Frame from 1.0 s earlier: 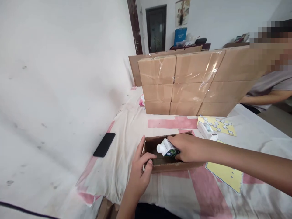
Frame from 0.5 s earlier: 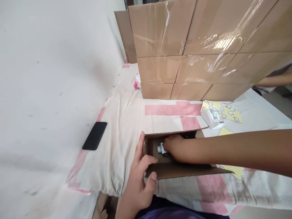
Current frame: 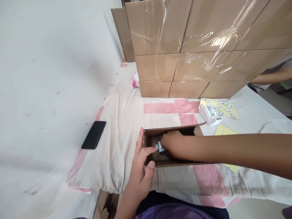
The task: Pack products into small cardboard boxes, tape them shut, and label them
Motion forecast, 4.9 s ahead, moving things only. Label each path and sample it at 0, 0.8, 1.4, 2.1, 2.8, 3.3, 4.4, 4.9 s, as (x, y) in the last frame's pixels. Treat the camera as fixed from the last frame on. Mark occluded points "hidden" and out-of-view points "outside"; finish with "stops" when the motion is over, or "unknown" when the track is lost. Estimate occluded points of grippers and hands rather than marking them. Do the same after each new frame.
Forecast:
small brown cardboard box: (173, 149) (178, 145) stops

